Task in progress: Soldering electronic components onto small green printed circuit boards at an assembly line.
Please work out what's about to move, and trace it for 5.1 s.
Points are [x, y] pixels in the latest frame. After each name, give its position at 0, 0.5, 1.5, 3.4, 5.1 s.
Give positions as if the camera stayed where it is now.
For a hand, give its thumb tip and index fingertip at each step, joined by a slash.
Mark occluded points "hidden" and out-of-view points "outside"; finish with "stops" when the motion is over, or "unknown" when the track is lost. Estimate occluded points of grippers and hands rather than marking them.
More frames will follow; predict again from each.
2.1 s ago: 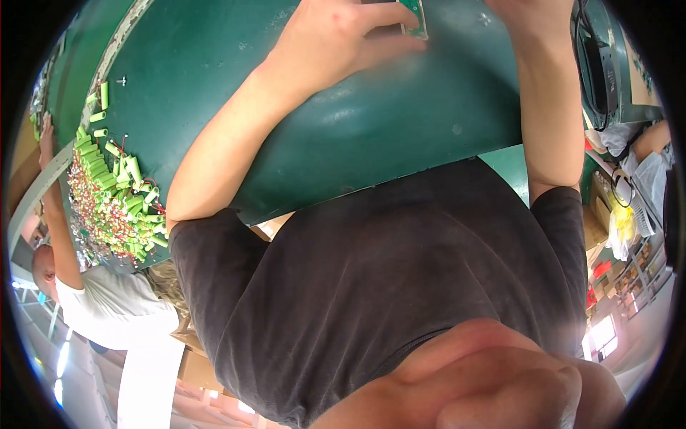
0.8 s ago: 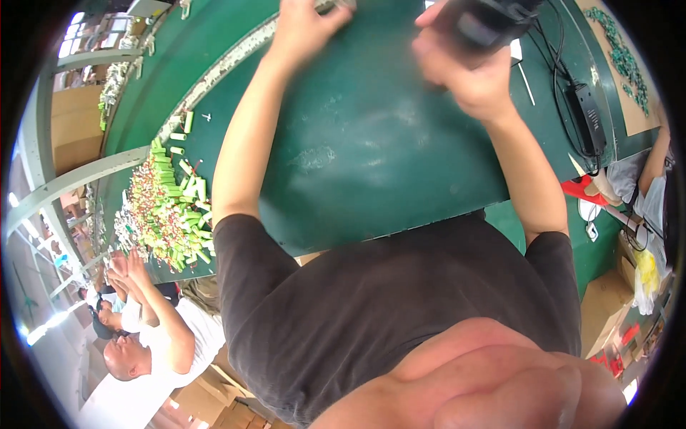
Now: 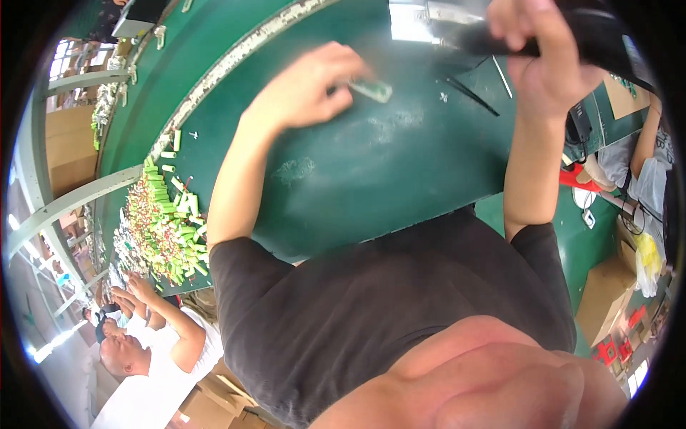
black electric screwdriver: [547, 35] [436, 61] hidden [453, 25] hidden
clear plastic housing with green circuit board: [362, 85] [386, 91] [393, 108] [383, 90] hidden
left hand: [341, 82]/[368, 71] [391, 120]/[393, 100] [394, 124]/[394, 106] [385, 118]/[387, 101] [400, 117]/[390, 94]
right hand: [520, 1]/outside [438, 4]/outside unknown

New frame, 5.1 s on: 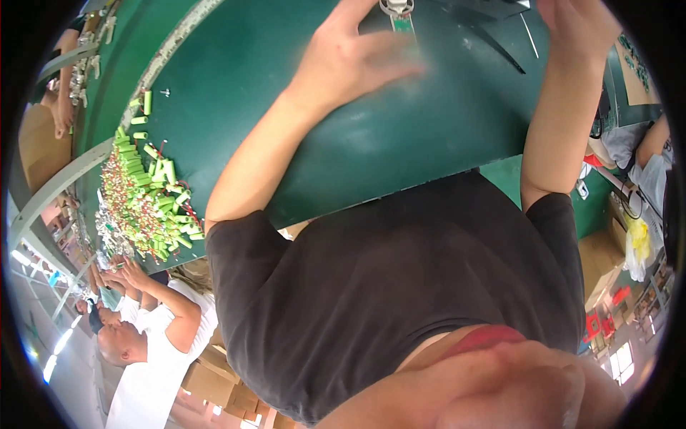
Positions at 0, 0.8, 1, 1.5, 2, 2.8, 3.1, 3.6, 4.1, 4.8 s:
black electric screwdriver: hidden hidden hidden outside outside outside [477, 8] [460, 17] [450, 14] [471, 2]
clear plastic housing with green circuit board: [402, 24] [413, 45] [409, 36] outside hidden hidden hidden hidden hidden hidden
left hand: [416, 60]/[407, 33] [414, 65]/[412, 49] [412, 66]/[411, 48] outside outside [412, 67]/[401, 32] [412, 75]/[404, 42] [413, 69]/[409, 44] stops

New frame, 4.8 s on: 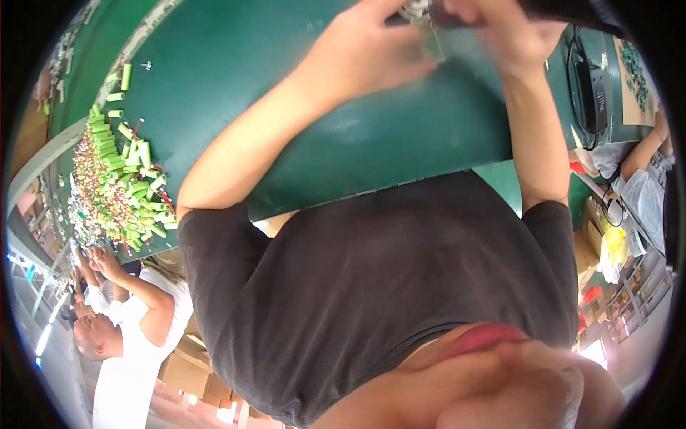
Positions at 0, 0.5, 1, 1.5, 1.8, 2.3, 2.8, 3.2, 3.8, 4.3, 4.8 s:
black electric screwdriver: [514, 11] [497, 17] outside outside hidden [557, 19] [473, 10] outside outside hidden [540, 16]
clear plastic housing with green circuit board: [426, 28] outside hidden hidden hidden hidden hidden hidden hidden hidden hidden
clear plastic housing with green circuit board: hidden hidden hidden hidden [384, 1] [424, 20] [424, 21] [424, 29] outside hidden hidden
clear plastic housing with green circuit board: hidden hidden hidden hidden hidden hidden hidden hidden hidden [397, 9] [427, 20]
left hand: [423, 64]/[429, 34] [424, 71]/[442, 15] unknown
right hand: outside [410, 20]/[428, 5] outside outside unknown

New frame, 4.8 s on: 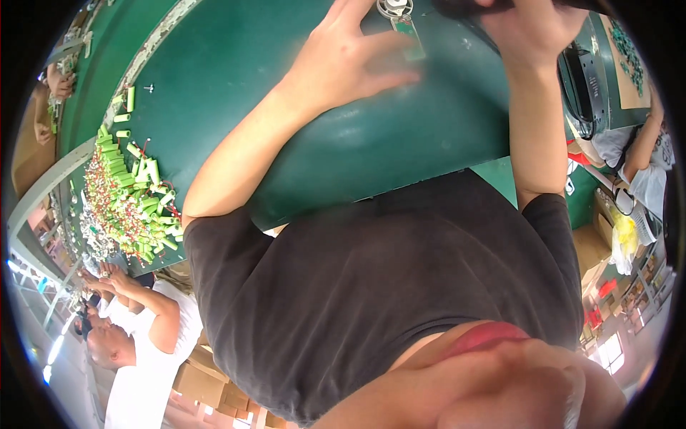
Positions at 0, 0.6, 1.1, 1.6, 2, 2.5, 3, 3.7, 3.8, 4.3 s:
black electric screwdriver: [504, 4] [456, 5] [450, 5] [460, 8] [453, 8] outside outside [544, 8] [538, 8] [475, 17]
clear plastic housing with green circuit board: [404, 26] [404, 28] [404, 28] [405, 30] [404, 31] [400, 32] outside hidden hidden hidden
left hand: [412, 60]/[418, 33] [407, 59]/[407, 41] [406, 57]/[407, 40] [405, 61]/[404, 44] stops

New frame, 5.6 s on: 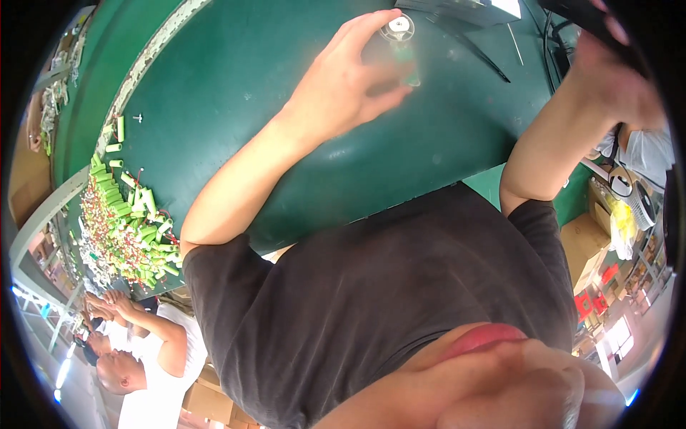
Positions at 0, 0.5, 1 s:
black electric screwdriver: hidden [499, 26] [481, 22]

